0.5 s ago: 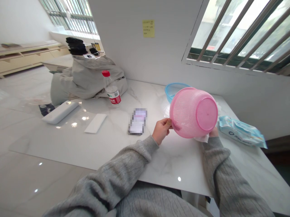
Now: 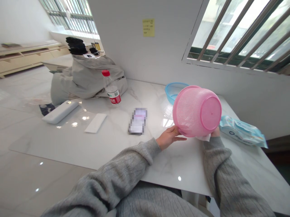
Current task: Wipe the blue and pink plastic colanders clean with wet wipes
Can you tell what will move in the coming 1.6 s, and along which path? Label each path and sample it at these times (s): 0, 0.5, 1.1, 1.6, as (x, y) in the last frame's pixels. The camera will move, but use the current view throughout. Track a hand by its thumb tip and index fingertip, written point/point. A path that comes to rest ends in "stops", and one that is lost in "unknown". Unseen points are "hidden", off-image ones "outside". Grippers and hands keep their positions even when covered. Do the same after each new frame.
pink plastic colander: (197, 112) (188, 114) stops
left hand: (181, 129)/(187, 129) (165, 114)/(173, 124) (176, 122)/(177, 123) (171, 119)/(175, 122)

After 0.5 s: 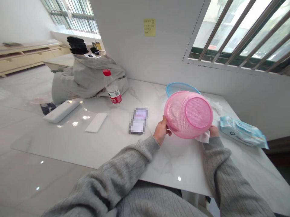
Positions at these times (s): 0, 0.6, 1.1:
left hand: (165, 114)/(173, 124) (176, 122)/(177, 123) (172, 119)/(175, 122)

